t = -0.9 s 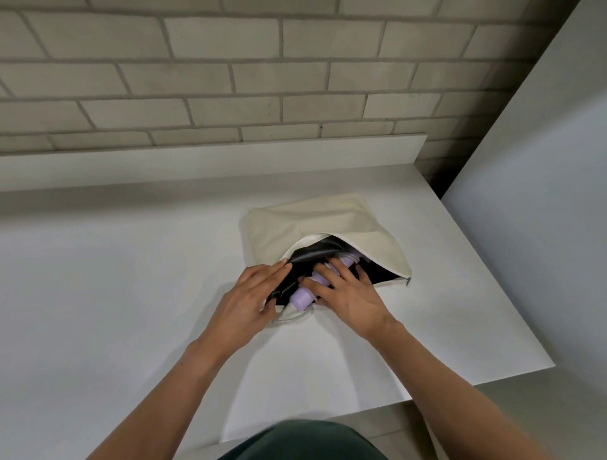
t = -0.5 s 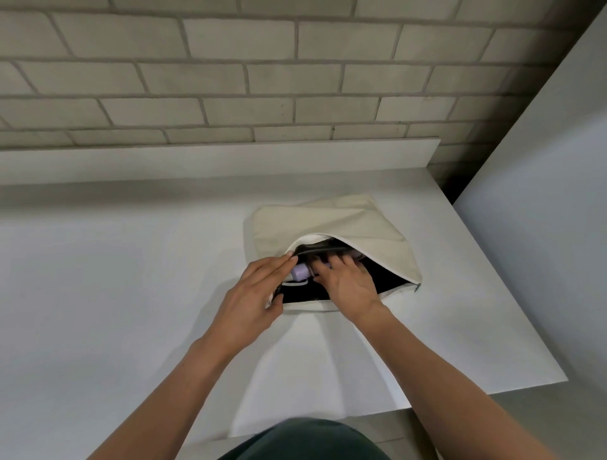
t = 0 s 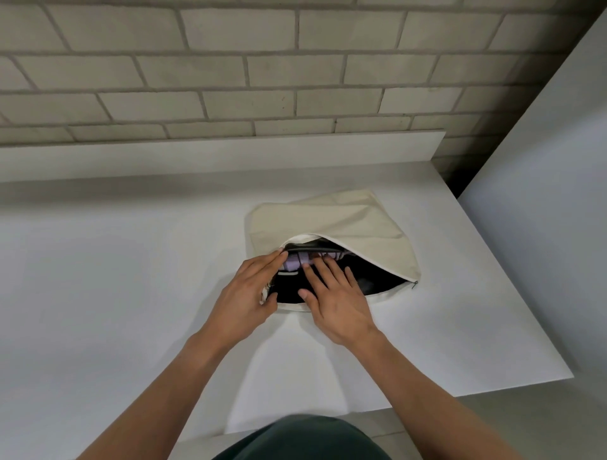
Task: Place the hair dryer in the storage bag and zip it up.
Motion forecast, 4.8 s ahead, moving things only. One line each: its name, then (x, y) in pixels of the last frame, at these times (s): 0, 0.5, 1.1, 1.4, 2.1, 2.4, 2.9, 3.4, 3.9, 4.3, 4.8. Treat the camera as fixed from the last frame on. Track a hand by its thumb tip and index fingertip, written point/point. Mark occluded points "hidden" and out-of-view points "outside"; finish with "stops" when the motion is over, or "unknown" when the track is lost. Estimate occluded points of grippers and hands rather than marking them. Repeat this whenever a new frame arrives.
left hand: (273, 294)/(284, 250) (266, 275)/(268, 226) (269, 279)/(264, 241) (272, 277)/(269, 252) (253, 287)/(243, 275) (322, 282)/(314, 281) (407, 296)/(399, 297) (408, 302)/(405, 304) (361, 310)/(364, 314) (346, 314)/(348, 315) (324, 314)/(328, 316)
right hand: (304, 287)/(307, 262) (305, 284)/(301, 262) (413, 289)/(405, 265) (422, 273)/(413, 267) (423, 293)/(419, 284) (415, 289)/(411, 279) (415, 299)/(411, 291) (416, 303)/(413, 296) (422, 311)/(421, 301) (382, 326)/(385, 288) (356, 309)/(355, 304)

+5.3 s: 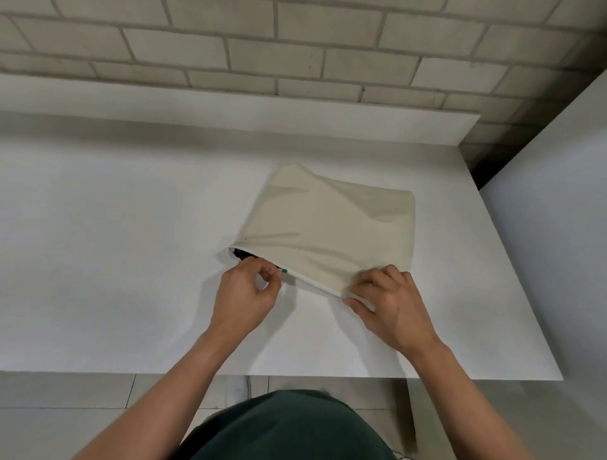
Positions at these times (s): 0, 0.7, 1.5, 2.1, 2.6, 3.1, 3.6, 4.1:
beige zippered storage bag: (330, 233) (327, 237) (320, 230) (328, 239) (335, 241) (346, 234) (368, 175) (361, 151)
left hand: (274, 279)/(277, 280) (251, 273)/(253, 274) (215, 255)/(216, 256) (243, 240)/(250, 230) (285, 275)/(273, 210) (291, 237)/(284, 226) (318, 176)/(313, 175) (319, 158)/(312, 159)
right hand: (350, 297)/(354, 289) (289, 271)/(288, 264) (379, 301)/(373, 289) (399, 285)/(402, 265) (400, 279)/(421, 243) (405, 275)/(422, 245) (428, 202)/(439, 180) (412, 171)/(420, 153)

